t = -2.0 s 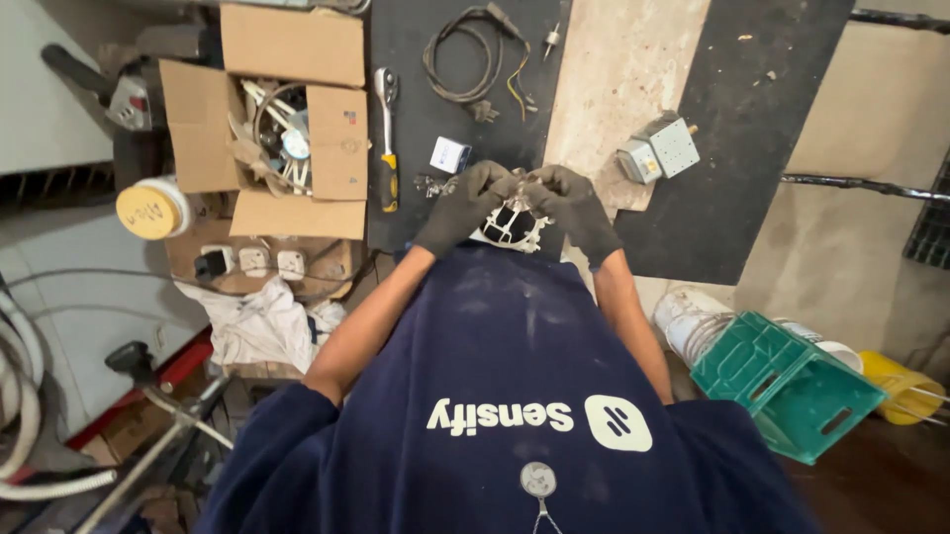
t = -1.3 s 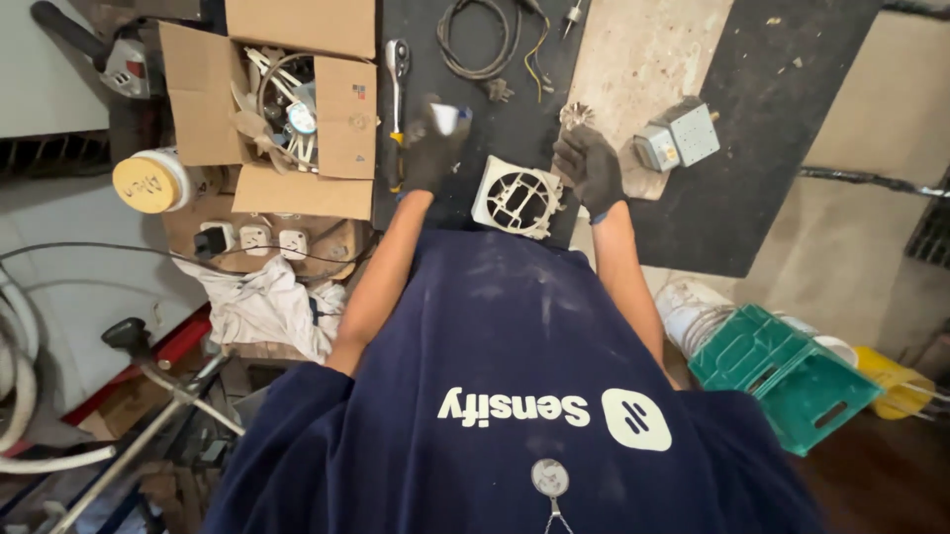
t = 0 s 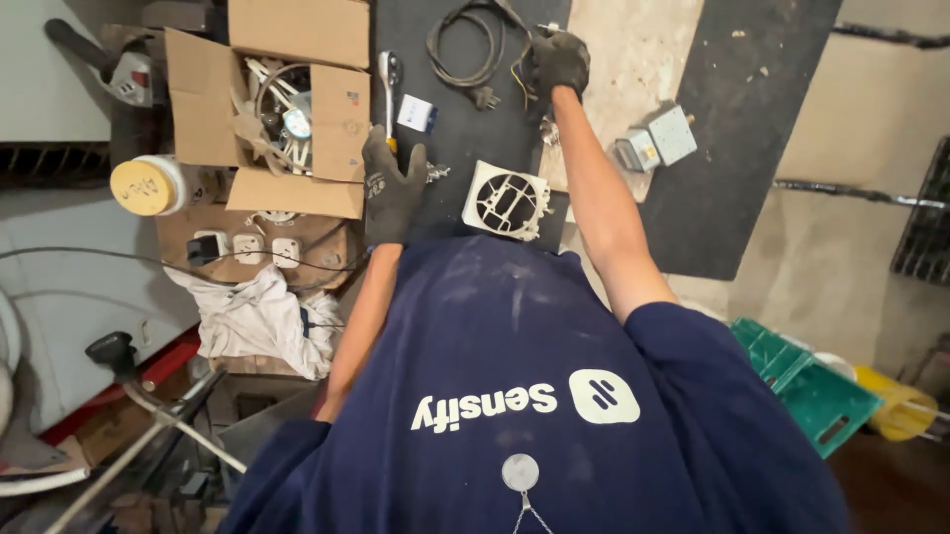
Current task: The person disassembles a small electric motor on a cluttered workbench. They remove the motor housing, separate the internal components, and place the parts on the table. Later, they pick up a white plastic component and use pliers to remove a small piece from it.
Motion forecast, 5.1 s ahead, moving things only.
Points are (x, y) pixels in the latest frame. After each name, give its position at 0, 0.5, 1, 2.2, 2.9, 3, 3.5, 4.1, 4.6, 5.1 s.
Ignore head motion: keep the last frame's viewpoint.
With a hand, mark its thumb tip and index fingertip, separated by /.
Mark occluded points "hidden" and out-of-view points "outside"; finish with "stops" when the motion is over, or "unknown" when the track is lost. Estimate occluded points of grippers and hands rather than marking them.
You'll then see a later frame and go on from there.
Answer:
white slotted stator cap: hidden hidden hidden outside outside outside (539, 105) hidden hidden hidden
small metal rotor with shaft: (548, 30) (559, 23) (539, 107) hidden hidden hidden hidden hidden hidden hidden
left hand: (418, 151)/(376, 127) (418, 126)/(383, 100) (409, 125)/(386, 108) outside outside outside (545, 107)/(544, 86) (559, 151)/(546, 129) (560, 150)/(553, 139) (555, 154)/(551, 145)
right hand: (536, 39)/(540, 49) (551, 28)/(559, 6) (553, 90)/(547, 81) (573, 115)/(561, 129) (570, 138)/(568, 134) (570, 135)/(568, 139) (563, 150)/(559, 154) (558, 145)/(554, 140) (563, 151)/(562, 151) (556, 165)/(557, 156)

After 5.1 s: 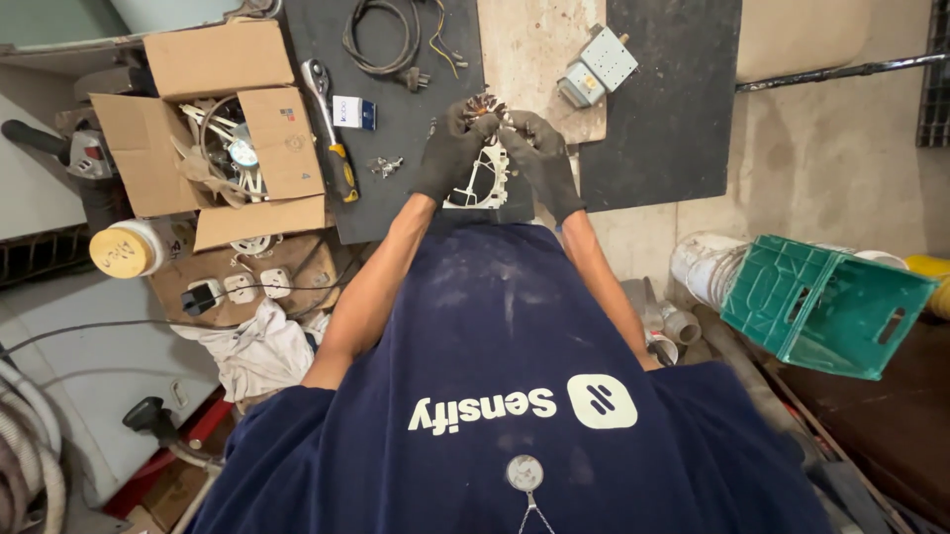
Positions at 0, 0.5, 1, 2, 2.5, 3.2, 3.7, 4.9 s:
copper-wound motor stator: (484, 113) (504, 124) (524, 133) (634, 157) stops
left hand: (497, 118)/(494, 111) (487, 109)/(492, 107) (526, 122)/(518, 107) (576, 154)/(566, 153) (528, 160)/(527, 168) (541, 121)/(544, 131) (536, 99)/(540, 110) (473, 73)/(479, 84)
right hand: (499, 127)/(499, 118) (527, 116)/(522, 122) (538, 134)/(532, 128) (595, 170)/(601, 167) (661, 98)/(707, 93) (660, 93)/(708, 90) (667, 94)/(711, 91) (669, 94)/(715, 95)

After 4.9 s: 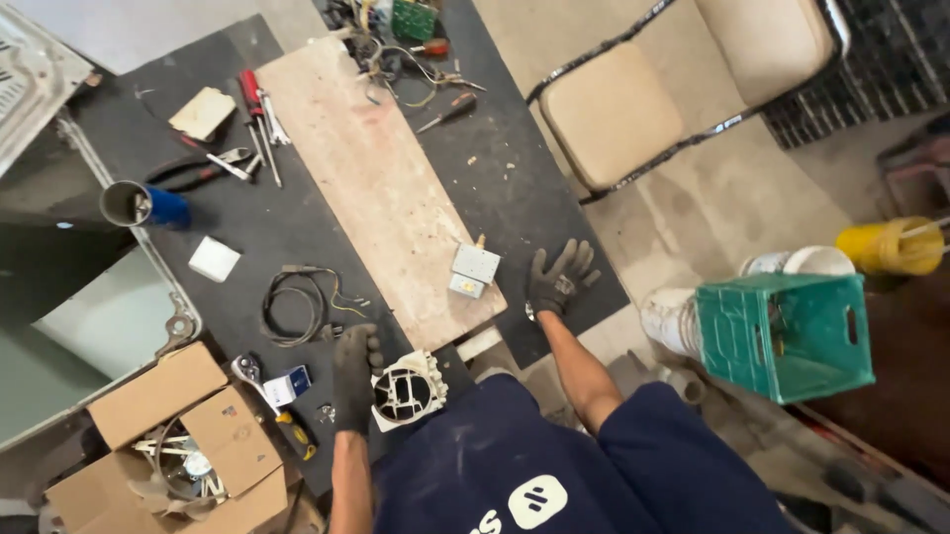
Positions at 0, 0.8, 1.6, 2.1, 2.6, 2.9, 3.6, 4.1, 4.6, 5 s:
white plastic motor housing: (407, 392) (407, 392) (407, 392) (407, 392) (407, 392) (407, 392) (407, 392) (401, 401) (396, 323) (475, 267)
flat cream-coloured sheet: (202, 113) (202, 113) (344, 270) (357, 380) (311, 420) (359, 348) (381, 331) stops
left hand: (366, 331)/(376, 333) (246, 148)/(182, 104) (373, 299)/(360, 274) (384, 383)/(394, 425) (330, 424)/(353, 441) (353, 416)/(362, 414) (298, 426)/(321, 430) (324, 449)/(327, 438) (337, 452)/(341, 448) (322, 458)/(328, 456)
right hand: (541, 255)/(576, 243) (541, 265)/(565, 251) (570, 254)/(580, 249) (397, 358)/(404, 368) (348, 374)/(356, 381) (375, 340)/(387, 343) (424, 363)/(440, 340) (408, 395)/(429, 356) (425, 323)/(439, 324) (500, 273)/(512, 288)

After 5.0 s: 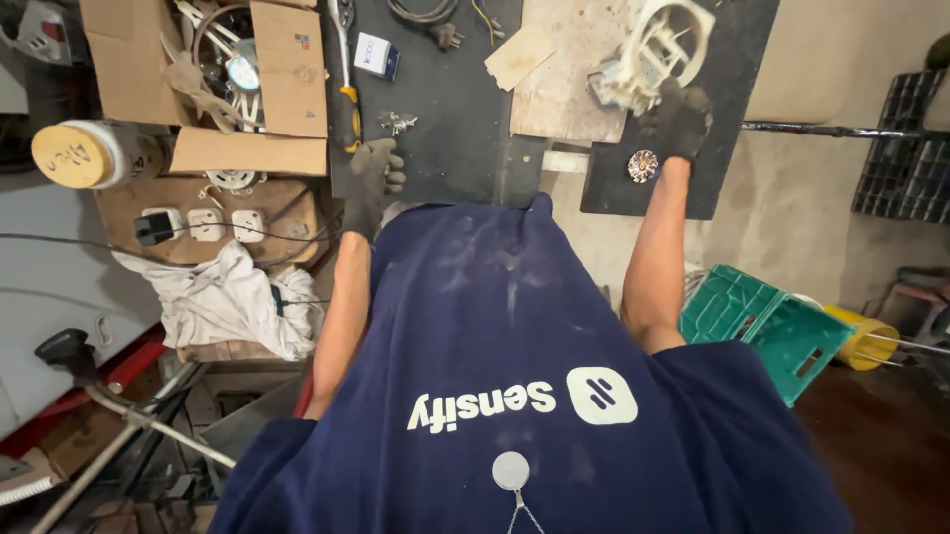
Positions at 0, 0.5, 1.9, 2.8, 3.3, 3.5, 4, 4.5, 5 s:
small metal rotor with shaft: hidden hidden hidden hidden hidden (491, 120) (477, 154) hidden hidden
small blue and white box: (376, 56) (376, 56) (376, 56) (376, 56) (376, 56) (376, 56) (376, 56) (376, 56) outside
white plastic motor housing: (658, 53) (641, 69) (656, 60) stops
bunch of small screws: (396, 122) (396, 122) (404, 116) (561, 42) (574, 47) stops
left hand: (390, 143)/(392, 147) (398, 134)/(397, 141) (412, 123)/(393, 117) (573, 51)/(546, 48) (539, 82)/(519, 87) (508, 129)/(500, 112) (498, 169)/(480, 152) (379, 127)/(377, 140) (369, 136)/(365, 128)
right hand: (671, 80)/(670, 104) (647, 104)/(638, 122) (624, 169)/(681, 150) (624, 169)/(657, 155) (625, 162)/(666, 151) (629, 153)/(672, 147) (489, 123)/(480, 124) (414, 107)/(430, 73) outside

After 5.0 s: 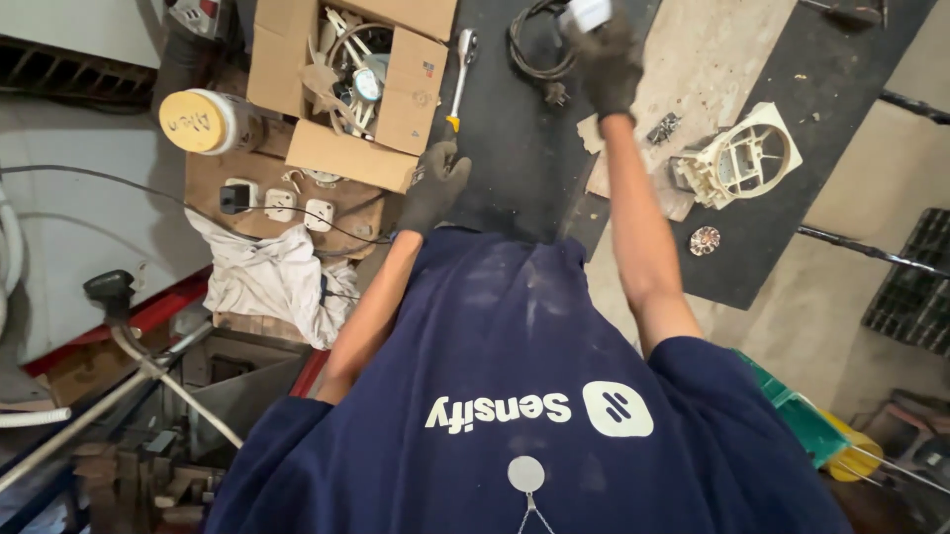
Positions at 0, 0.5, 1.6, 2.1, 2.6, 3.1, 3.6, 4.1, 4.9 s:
small blue and white box: (589, 12) (637, 0) (637, 0) (637, 0) (637, 0) hidden hidden hidden hidden
yellow-handled ratchet wrench: (457, 96) (463, 91) (509, 57) (509, 57) (509, 57) hidden hidden hidden hidden
open cardboard box of parts: (350, 74) (350, 74) (350, 74) (365, 73) (378, 78) (432, 130) (521, 181) (524, 184) (537, 188)
small round silver motor: (367, 85) (367, 85) (367, 85) (367, 85) (367, 85) (367, 85) (367, 85) (367, 85) (521, 183)
left hand: (464, 162)/(459, 153) (489, 149)/(466, 130) (307, 160)/(288, 149) (281, 128)/(267, 118) (288, 93)/(284, 95) (318, 133)/(304, 128) (418, 180)/(395, 176) (452, 186)/(447, 190) (528, 197)/(517, 165)
right hand: (566, 22)/(603, 7) (629, 31)/(669, 20) (432, 93)/(440, 122) (402, 110)/(442, 115) (468, 111)/(458, 90) (538, 180)/(547, 152) (607, 193)/(613, 208) (584, 207)/(575, 209) (609, 206)/(610, 223)

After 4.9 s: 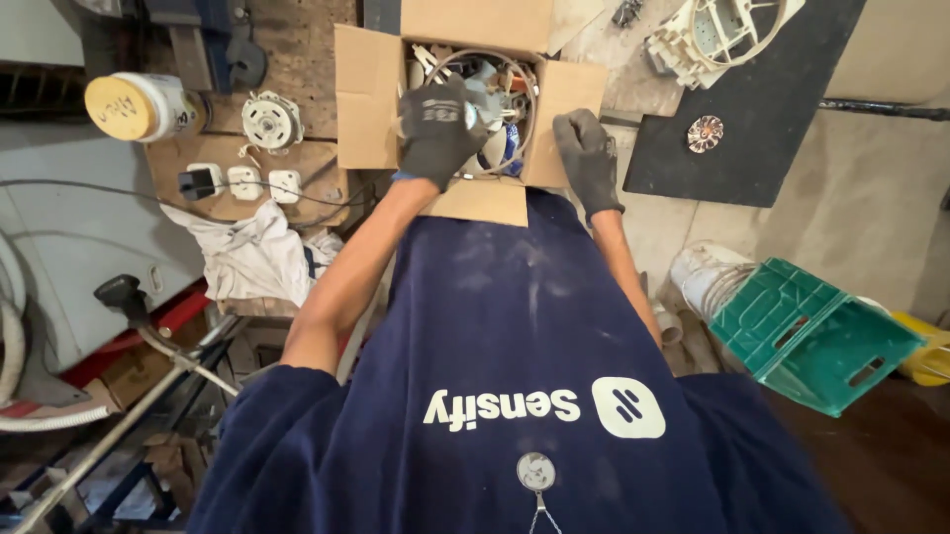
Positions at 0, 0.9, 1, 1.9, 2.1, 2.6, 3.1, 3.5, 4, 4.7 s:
small metal rotor with shaft: hidden (560, 168) (561, 186) (530, 170) (545, 152) (552, 157) (542, 168) (540, 175) (537, 166) hidden
small round silver motor: (472, 114) (474, 147) (480, 151) (479, 138) (460, 135) (476, 123) (493, 152) (497, 161) (501, 164) (438, 161)
left hand: (477, 126)/(458, 93) (462, 175)/(479, 111) (477, 191)/(482, 115) (471, 152)/(472, 109) (476, 154)/(445, 73) (496, 143)/(473, 105) (514, 180)/(490, 129) (518, 182)/(491, 146) (518, 160)/(500, 153) (455, 165)/(439, 143)
right hand: (563, 118)/(568, 138) (542, 168)/(529, 156) (534, 182)/(527, 173) (513, 172)/(506, 156) (531, 156)/(522, 126) (536, 170)/(547, 136) (528, 182)/(549, 148) (528, 188)/(539, 155) (529, 174)/(543, 153) (597, 48)/(603, 35)

